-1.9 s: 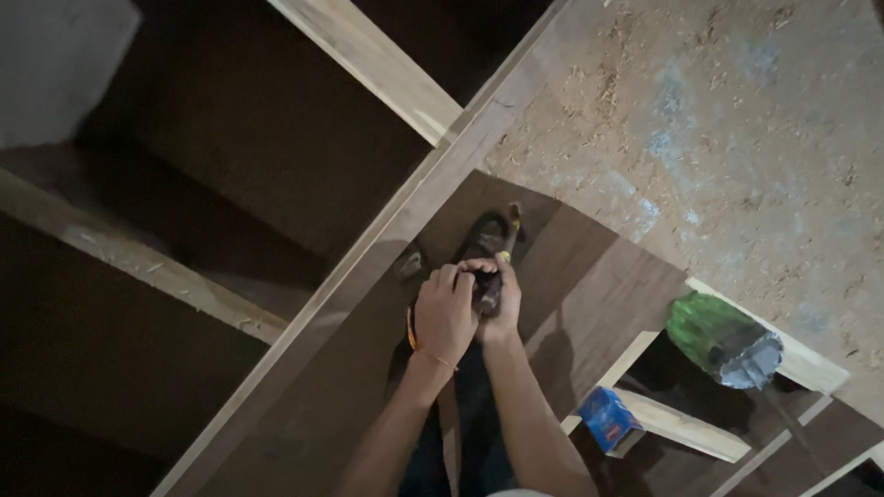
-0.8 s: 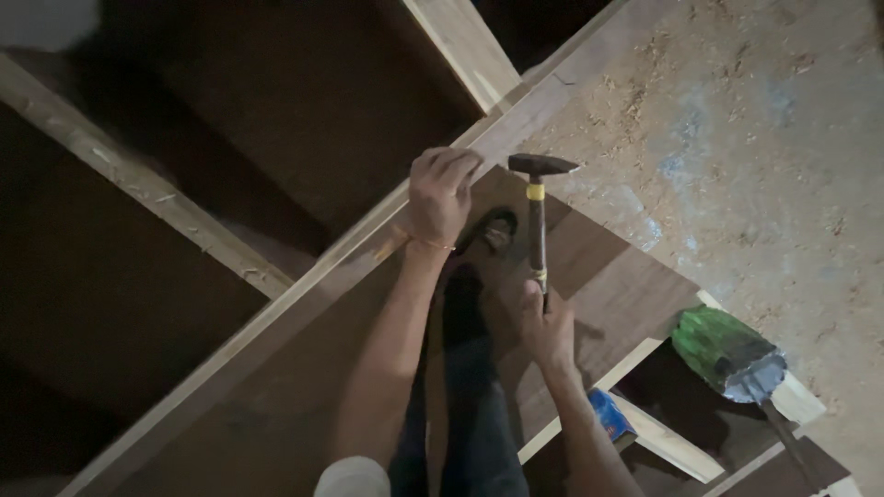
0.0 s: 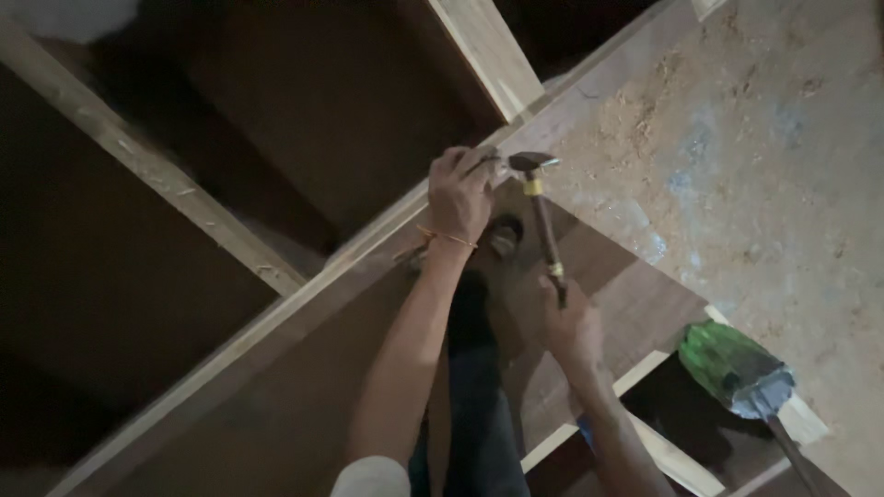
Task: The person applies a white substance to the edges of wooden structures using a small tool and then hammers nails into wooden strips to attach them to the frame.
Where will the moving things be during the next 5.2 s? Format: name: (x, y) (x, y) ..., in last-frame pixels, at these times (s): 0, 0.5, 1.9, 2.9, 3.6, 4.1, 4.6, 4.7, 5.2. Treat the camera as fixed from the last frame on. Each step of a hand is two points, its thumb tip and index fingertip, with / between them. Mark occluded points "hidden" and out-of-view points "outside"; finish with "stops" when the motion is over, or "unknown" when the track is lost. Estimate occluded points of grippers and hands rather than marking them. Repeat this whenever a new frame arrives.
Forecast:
hammer with yellow-banded handle: (541, 218) (586, 224) (527, 263) (522, 259) (530, 242) (470, 315) (458, 299) (459, 302) (444, 307)
bunch of small dark nails: hidden hidden (503, 309) hidden hidden (452, 338) (445, 333) (445, 334) (432, 340)
left hand: (488, 168)/(495, 160) (498, 171)/(498, 161) (423, 305)/(429, 291) (425, 207)/(431, 211) (415, 211)/(412, 198) (438, 345)/(438, 338) (422, 347)/(422, 335) (422, 357)/(423, 340) (396, 356)/(395, 347)
right hand: (549, 287)/(557, 288) (554, 280)/(552, 297) (522, 272)/(520, 287) (513, 316)/(518, 318) (503, 305)/(507, 320) (470, 318)/(456, 324) (461, 310)/(450, 320) (462, 306)/(452, 318) (448, 308)/(439, 323)

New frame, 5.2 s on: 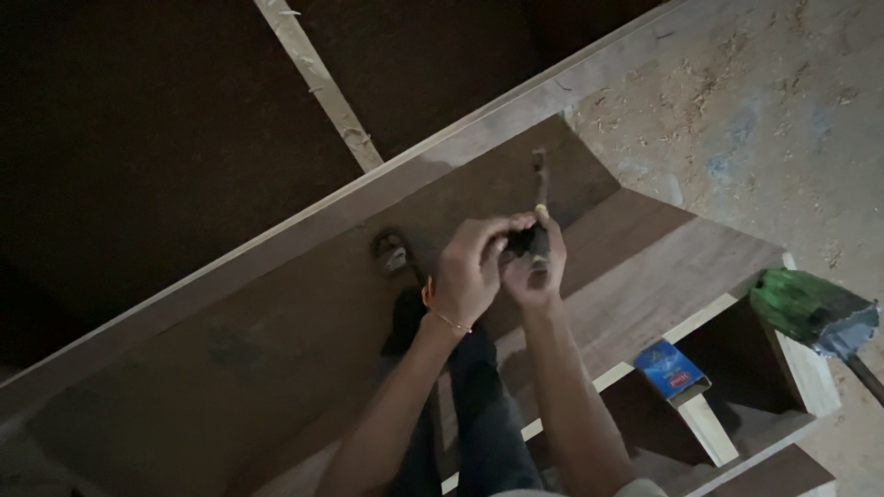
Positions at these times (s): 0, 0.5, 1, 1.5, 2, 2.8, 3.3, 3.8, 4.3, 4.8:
hammer with yellow-banded handle: (540, 207) (528, 197) (532, 207) (528, 190) (526, 242) (571, 202) (459, 237) (452, 219) (529, 219) (475, 286)
bunch of small dark nails: (519, 243) hidden hidden hidden (501, 272) hidden hidden hidden hidden (465, 327)
left hand: (499, 240)/(505, 226) (451, 148)/(456, 145) (456, 149)/(457, 146) (436, 152)/(441, 114) (477, 278)/(479, 259) (351, 224)/(349, 213) (374, 197)/(370, 197) (370, 195)/(366, 193) (355, 211)/(350, 194) (455, 331)/(448, 325)
right hand: (542, 210)/(533, 222) (535, 269)/(533, 294) (530, 266)/(533, 277) (535, 256)/(539, 256) (523, 252)/(499, 246) (516, 262)/(512, 288) (480, 295)/(491, 304) (484, 287)/(491, 280) (499, 285)/(511, 311) (473, 297)/(465, 308)

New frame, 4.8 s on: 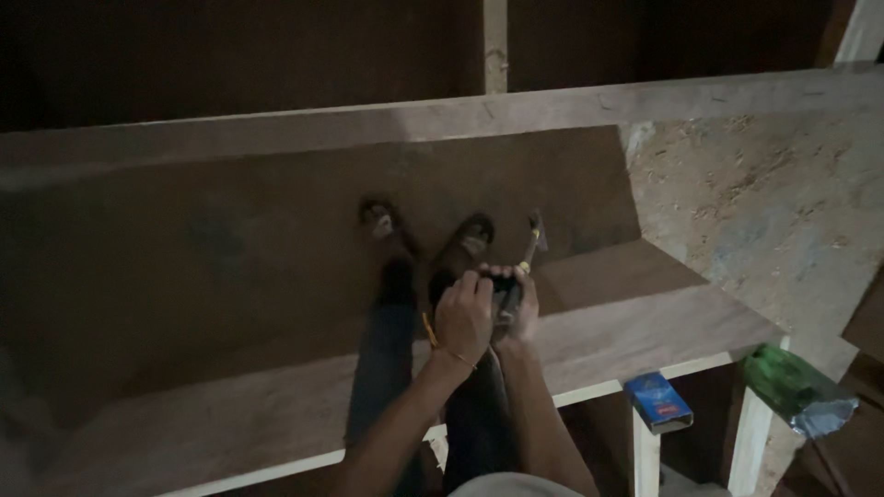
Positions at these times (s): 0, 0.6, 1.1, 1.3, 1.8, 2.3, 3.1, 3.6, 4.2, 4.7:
hammer with yellow-banded handle: (529, 255) (549, 219) (468, 194) (453, 191) (453, 199) (444, 193) (427, 251) (395, 244) (435, 223) (353, 193)
bunch of small dark nails: (501, 290) hidden hidden hidden hidden hidden (384, 284) (366, 271) hidden hidden
left hand: (490, 290)/(487, 282) (374, 196)/(368, 202) (368, 116)/(369, 110) (380, 116)/(381, 115) (383, 120)/(386, 118) (380, 121)/(381, 98) (366, 276)/(376, 260) (357, 274)/(358, 260) (232, 149)/(227, 139) (263, 124)/(260, 118)
right hand: (521, 266)/(510, 272) (479, 255)/(469, 282) (440, 260)/(440, 277) (433, 259)/(432, 281) (432, 259)/(438, 265) (441, 258)/(450, 254) (415, 267)/(389, 250) (384, 276)/(376, 248) (396, 281)/(389, 303) (355, 258)/(366, 261)

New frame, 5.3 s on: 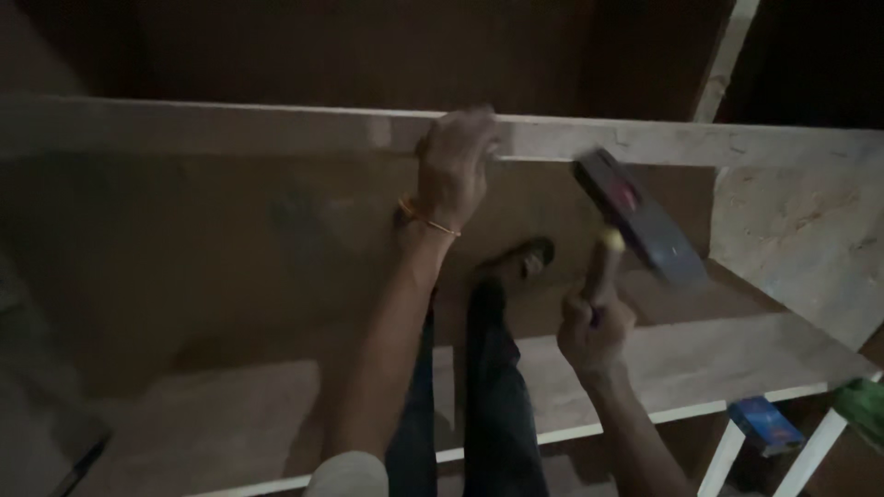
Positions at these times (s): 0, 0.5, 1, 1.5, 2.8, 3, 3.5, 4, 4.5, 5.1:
hammer with yellow-banded handle: (609, 248) (543, 196) (593, 262) (562, 278) (440, 177) (468, 195) (477, 177) (484, 230) (444, 250) (439, 253)
bunch of small dark nails: hidden hidden (548, 327) (550, 309) hidden hidden hidden hidden (420, 275) (431, 273)
left hand: (486, 126)/(494, 103) (471, 122)/(484, 76) (540, 304)/(532, 299) (541, 326)/(543, 319) (390, 116)/(389, 110) (392, 124)/(389, 122) (393, 141)/(355, 74) (379, 112)/(367, 84) (402, 287)/(394, 269) (377, 294)/(379, 278)
right hand: (567, 277)/(568, 269) (558, 259)/(559, 256) (575, 318)/(542, 301) (579, 287)/(567, 295) (461, 254)/(468, 260) (464, 254)/(470, 252) (482, 243)/(489, 250) (460, 285)/(448, 302) (449, 263)/(422, 251) (456, 255)/(441, 258)

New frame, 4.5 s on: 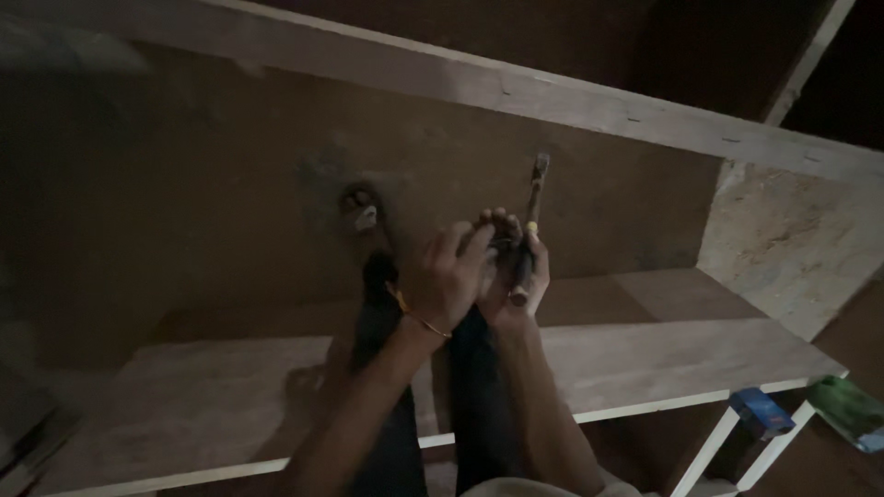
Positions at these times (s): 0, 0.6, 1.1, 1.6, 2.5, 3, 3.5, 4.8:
hammer with yellow-banded handle: (532, 221) (517, 225) (629, 235) (472, 125) (463, 123) (464, 190) (402, 212) (442, 110)
bunch of small dark nails: (503, 244) (506, 246) hidden hidden hidden (419, 265) (391, 243) hidden
left hand: (490, 255)/(487, 234) (474, 257)/(479, 241) (362, 147)/(361, 130) (367, 57)/(368, 49) (340, 71)/(332, 8) (385, 238)/(373, 239) (364, 257)/(367, 248) (222, 117)/(217, 96)
right hand: (535, 235)/(509, 220) (533, 229)/(521, 230) (534, 253)/(521, 267) (487, 213)/(486, 238) (497, 199)/(487, 202) (433, 250)/(414, 243) (414, 219)/(389, 222) (443, 208)/(445, 228)

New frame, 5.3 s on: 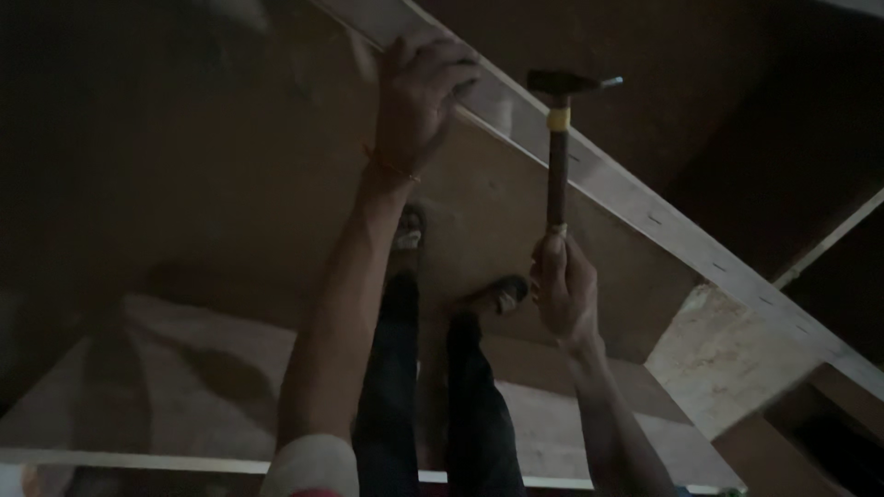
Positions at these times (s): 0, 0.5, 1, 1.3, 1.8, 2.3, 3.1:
hammer with yellow-banded handle: (558, 155) (540, 154) (521, 148) (613, 172) (617, 239) (635, 201) (506, 125)
left hand: (479, 75)/(477, 66) (469, 73)/(470, 65) (474, 76)/(483, 19) (484, 106)/(482, 74) (566, 302)/(563, 283) (434, 170)/(431, 142) (412, 24)/(417, 20)
right hand: (558, 239)/(538, 263) (535, 237)/(534, 240) (547, 229)/(545, 240) (564, 256)/(564, 276) (595, 272)/(566, 248) (576, 242)/(560, 243) (500, 207)/(483, 235)

